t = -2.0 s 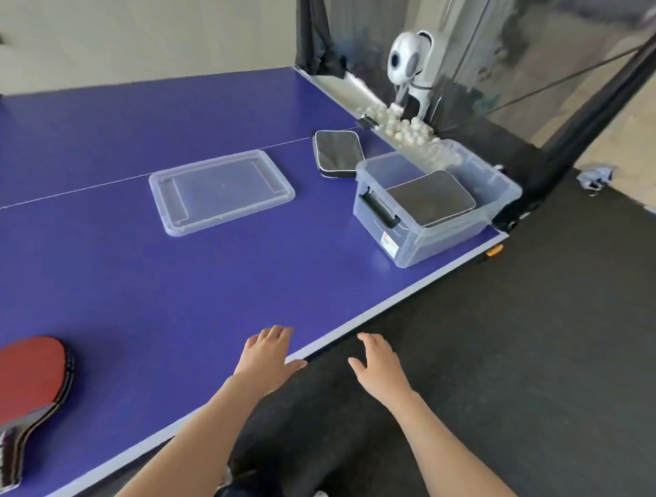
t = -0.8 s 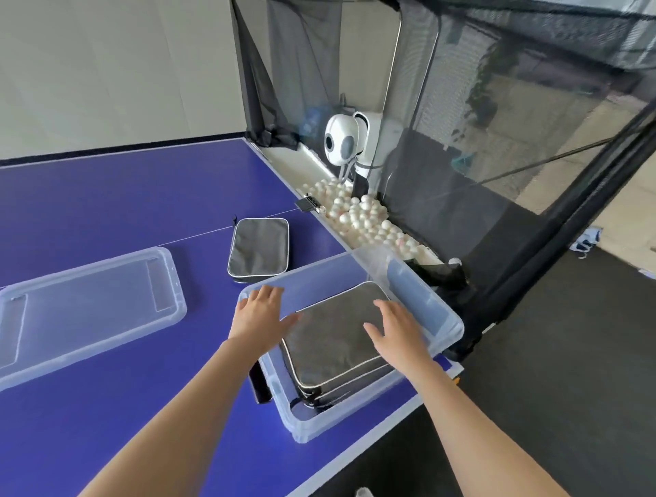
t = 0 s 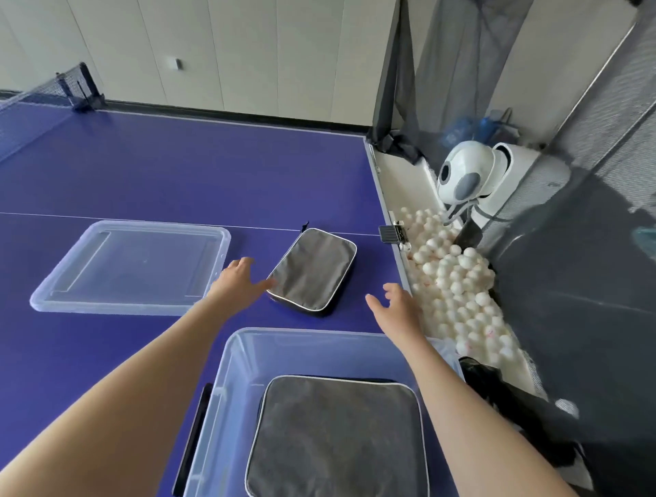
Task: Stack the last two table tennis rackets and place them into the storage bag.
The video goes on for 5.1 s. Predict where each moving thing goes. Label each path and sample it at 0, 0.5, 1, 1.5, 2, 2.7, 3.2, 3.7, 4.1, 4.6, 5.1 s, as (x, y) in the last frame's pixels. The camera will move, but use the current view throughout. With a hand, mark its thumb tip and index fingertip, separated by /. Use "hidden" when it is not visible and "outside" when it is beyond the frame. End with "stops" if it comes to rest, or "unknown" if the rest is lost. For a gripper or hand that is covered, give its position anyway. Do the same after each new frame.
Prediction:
gray zippered racket bag: (313, 270) (313, 270) (311, 276) (311, 256) (295, 248) (102, 380) outside outside outside outside outside
left hand: (275, 278)/(251, 260) (291, 259)/(269, 252) (299, 265)/(284, 263) (295, 253)/(278, 249) (271, 249)/(254, 240) (35, 411)/(4, 389) outside outside outside outside outside
right hand: (368, 295)/(383, 287) (340, 271)/(360, 272) (326, 275)/(347, 276) (333, 256)/(352, 243) (326, 247)/(348, 229) (146, 365)/(173, 320) outside outside outside outside outside

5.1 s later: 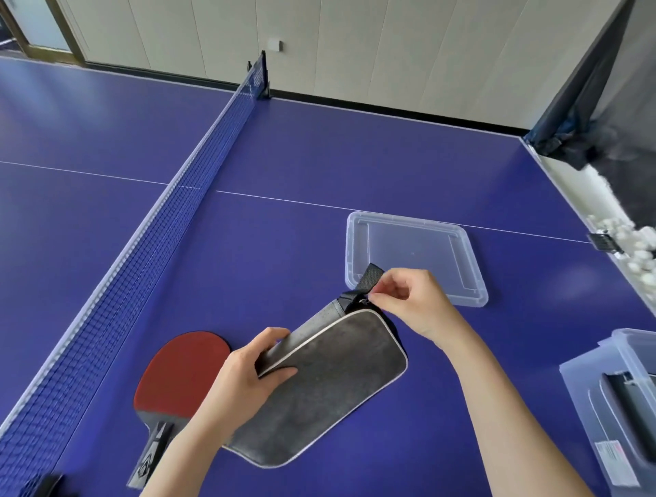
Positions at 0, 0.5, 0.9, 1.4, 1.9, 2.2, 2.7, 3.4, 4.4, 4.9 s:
gray zippered racket bag: (320, 381) (338, 366) (346, 334) (364, 303) (368, 298) (366, 292) (388, 364) (401, 371) (384, 400) (383, 399)
left hand: (296, 368)/(290, 337) (310, 350)/(295, 317) (311, 320)/(301, 307) (326, 296)/(308, 295) (338, 301)/(318, 309) (334, 296)/(315, 301) (350, 352)/(339, 341) (424, 370)/(399, 337) (289, 383)/(291, 369) (288, 383)/(289, 373)
right hand: (375, 296)/(375, 297) (429, 303)/(430, 303) (428, 347)/(430, 346) (418, 397)/(419, 396) (374, 386)/(377, 385) (375, 385)/(378, 387) (435, 348)/(412, 363) (421, 367)/(407, 358) (481, 397)/(471, 401) (472, 400)/(476, 405)

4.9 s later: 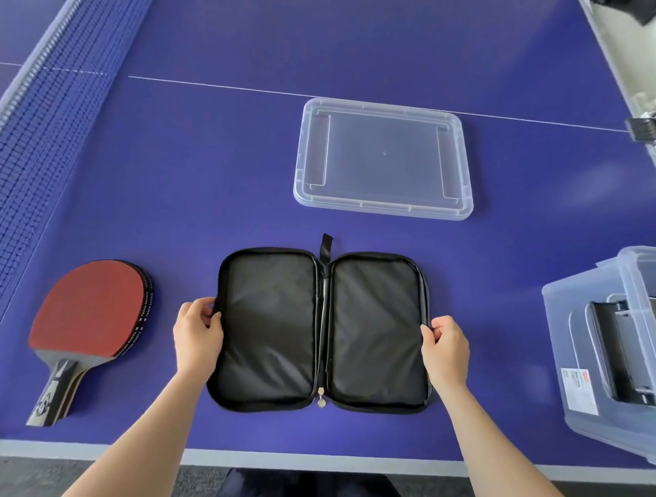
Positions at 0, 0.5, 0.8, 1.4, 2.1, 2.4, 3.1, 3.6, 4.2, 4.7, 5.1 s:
stacked pair of red table tennis rackets: (88, 323) (88, 323) (88, 323) (88, 323) (90, 321) (106, 315) (318, 321) (384, 317) (381, 316) stops
left hand: (213, 315)/(217, 303) (202, 316)/(186, 300) (129, 320)/(105, 300) (58, 321)/(35, 301) (70, 317)/(59, 302) (86, 310)/(72, 295) (304, 316)/(280, 298) (364, 311)/(337, 298) (362, 311)/(330, 298) (334, 306)/(307, 286) (227, 335)/(207, 330)
right hand: (428, 327)/(430, 333) (419, 312)/(435, 306) (326, 299)/(341, 286) (116, 329)/(152, 307) (110, 325)/(149, 305) (130, 317)/(168, 293) (349, 330)/(375, 306) (404, 320)/(422, 299) (402, 318)/(420, 300) (402, 314)/(423, 296) (424, 331)/(441, 316)

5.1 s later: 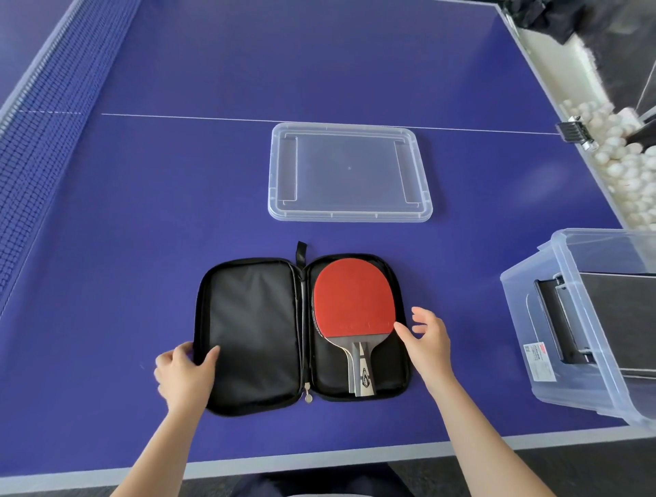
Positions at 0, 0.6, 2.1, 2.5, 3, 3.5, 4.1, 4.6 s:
gray zippered racket bag: (303, 333) (318, 333) (359, 327) (364, 330) (351, 303) (309, 261) (292, 262) (284, 268)
left hand: (214, 348)/(194, 346) (298, 372)/(279, 320) (338, 312)/(323, 312) (347, 316)/(329, 313) (329, 291)/(312, 296) (294, 261)/(276, 275) (280, 259)/(259, 276) (267, 266)/(250, 281)
right hand: (397, 323)/(412, 308) (334, 320)/(332, 307) (403, 330)/(400, 317) (410, 328)/(403, 314) (438, 316)/(437, 310) (335, 338)/(359, 339) (342, 339)/(345, 333) (366, 331)/(371, 340)

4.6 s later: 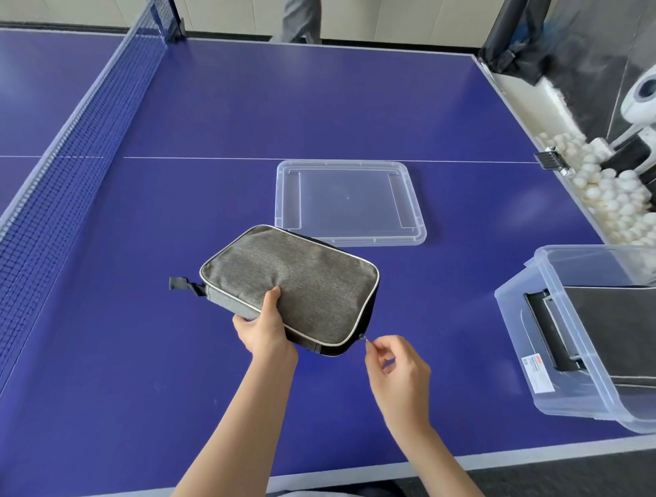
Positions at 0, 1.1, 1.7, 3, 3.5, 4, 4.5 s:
gray zippered racket bag: (293, 287) (316, 338) (305, 363) (296, 344) (313, 343) (376, 368) (587, 463)
left hand: (278, 285)/(262, 300) (290, 341)/(280, 306) (293, 362)/(294, 323) (274, 340)/(271, 306) (283, 333)/(284, 299) (355, 352)/(350, 312) (583, 451)/(533, 378)
right hand: (369, 343)/(374, 351) (389, 309)/(389, 309) (382, 284)/(382, 281) (354, 311)/(370, 285) (348, 343)/(369, 306) (417, 375)/(443, 344) (646, 477)/outside

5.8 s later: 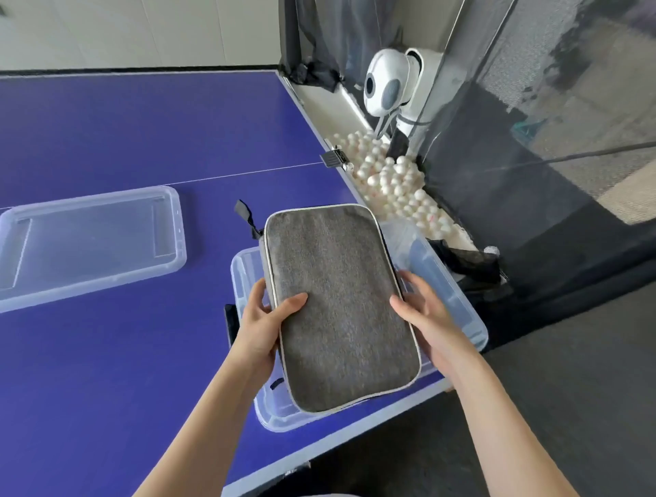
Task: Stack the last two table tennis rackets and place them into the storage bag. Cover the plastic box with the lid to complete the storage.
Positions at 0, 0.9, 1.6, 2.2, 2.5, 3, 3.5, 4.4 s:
gray zippered racket bag: (341, 307) (362, 279) (352, 307) (349, 311) (349, 312) (352, 306) stops
left hand: (308, 296)/(288, 274) (289, 306)/(267, 306) (315, 329)/(283, 318) (312, 333)/(280, 326) (313, 332)/(282, 328) (312, 329)/(276, 310) (254, 318)/(217, 296) outside
right hand: (391, 296)/(395, 272) (417, 256)/(408, 242) (393, 283)/(395, 265) (389, 293)/(394, 273) (391, 298)/(396, 277) (387, 286)/(399, 255) (302, 292)/(298, 261) (154, 320)/(175, 284)

